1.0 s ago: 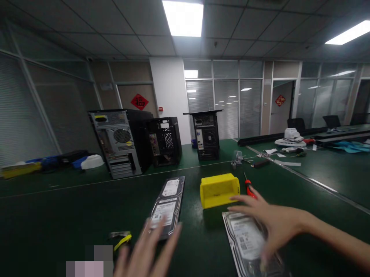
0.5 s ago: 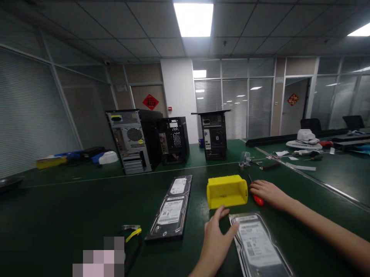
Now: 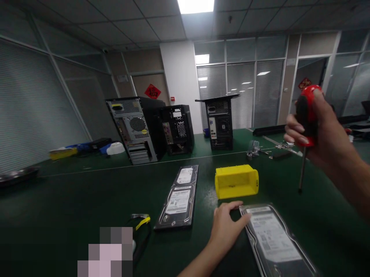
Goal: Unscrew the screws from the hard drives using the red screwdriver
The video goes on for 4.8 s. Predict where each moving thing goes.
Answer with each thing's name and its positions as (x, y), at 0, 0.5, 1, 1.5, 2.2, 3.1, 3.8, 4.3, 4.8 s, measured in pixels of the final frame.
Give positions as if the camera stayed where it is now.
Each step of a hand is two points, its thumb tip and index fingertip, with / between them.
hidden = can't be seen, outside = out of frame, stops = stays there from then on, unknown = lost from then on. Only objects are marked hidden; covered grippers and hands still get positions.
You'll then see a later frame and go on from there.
red and black screwdriver: (308, 131) (247, 164) (244, 167) (242, 168) (239, 167) (238, 165) (240, 166) (238, 168) (235, 170)
left hand: (249, 216)/(242, 205) (248, 214)/(244, 206) (245, 210)/(245, 206) (244, 211)/(245, 206) (237, 211)/(242, 204) (238, 208)/(242, 206) (235, 208)/(241, 206) stops
right hand: (308, 105)/(299, 119) (248, 139)/(241, 148) (247, 143)/(239, 151) (244, 147)/(236, 154) (235, 152)/(236, 150) (241, 142)/(234, 145) (244, 143)/(236, 147) (242, 142)/(236, 146) (244, 141)/(227, 149)

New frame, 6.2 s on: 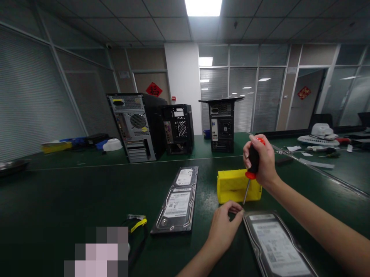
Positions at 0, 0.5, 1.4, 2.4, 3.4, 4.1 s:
red and black screwdriver: (253, 165) (277, 151) (297, 142) (281, 197) (276, 201) (271, 200)
left hand: (242, 213)/(245, 212) (244, 212)/(248, 215) (235, 189)/(236, 189) (250, 248)/(257, 240) (254, 255)/(257, 246) (255, 264)/(259, 246)
right hand: (254, 139)/(256, 145) (285, 121)/(285, 130) (311, 109)/(307, 117) (275, 161)/(276, 169) (275, 166)/(277, 170) (275, 164)/(270, 170)

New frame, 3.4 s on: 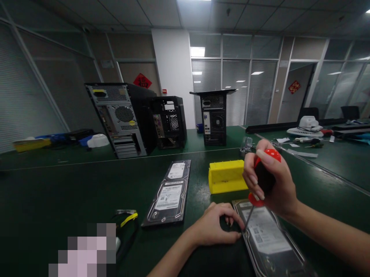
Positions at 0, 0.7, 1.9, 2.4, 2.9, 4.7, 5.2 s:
red and black screwdriver: (260, 189) (255, 188) (249, 186) (252, 191) (248, 186) hidden hidden
left hand: (241, 241)/(244, 232) (242, 248)/(246, 232) (243, 248)/(245, 233) (247, 246)/(246, 234) (245, 248)/(246, 235) (222, 187)/(227, 183) (221, 186)/(224, 186)
right hand: (260, 154)/(261, 159) (260, 153)/(256, 160) (253, 148)/(242, 152) (263, 142)/(243, 163) (259, 143)/(239, 158) unknown

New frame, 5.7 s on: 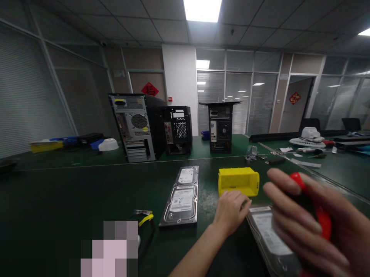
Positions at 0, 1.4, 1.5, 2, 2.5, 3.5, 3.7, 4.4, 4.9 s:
red and black screwdriver: (312, 209) (297, 213) (299, 219) (300, 217) (321, 182) (288, 219) (284, 267) (297, 254) (305, 200)
hard drive with white label: (273, 239) (273, 239) (273, 239) (273, 239) (273, 239) (273, 239) (273, 240) (274, 234) (291, 192)
left hand: (249, 203)/(247, 204) outside/(279, 269) outside/(278, 270) outside/(282, 272) (245, 195)/(243, 194) (232, 185)/(227, 185) (220, 179)/(215, 175) (222, 184)/(219, 183) (222, 181)/(220, 181)
right hand: (309, 173)/(306, 194) (299, 177)/(295, 181) (301, 179)/(295, 182) (316, 179)/(306, 182) (342, 135)/(329, 144) (283, 227)/(269, 216) outside/(258, 250) outside/(265, 233) (308, 212)/(283, 190)

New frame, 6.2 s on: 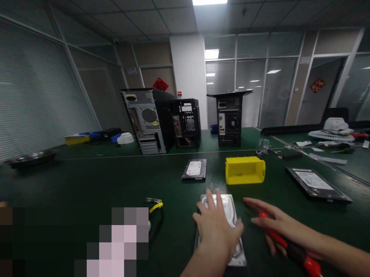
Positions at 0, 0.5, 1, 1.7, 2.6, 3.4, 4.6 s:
red and black screwdriver: (295, 251) (289, 238) (288, 216) (285, 202) (282, 204) (288, 205) (241, 149)
hard drive with white label: (221, 227) (243, 236) (259, 220) (260, 207) stops
right hand: (258, 218)/(249, 199) (257, 207)/(250, 197) (262, 190)/(256, 186) (260, 182)/(254, 179) (256, 181)/(257, 185) (259, 183)/(259, 186) (252, 118)/(241, 131)

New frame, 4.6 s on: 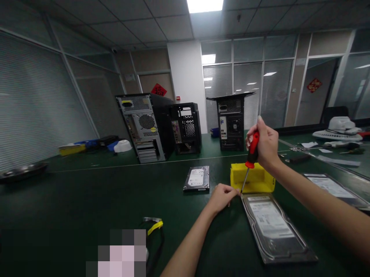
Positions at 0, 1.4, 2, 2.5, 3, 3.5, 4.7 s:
right hand: (262, 121)/(250, 135) (253, 123)/(245, 139) (252, 123)/(243, 137) (254, 123)/(246, 138) (259, 122)/(250, 138) (248, 126)/(245, 134) (252, 130)/(243, 136)

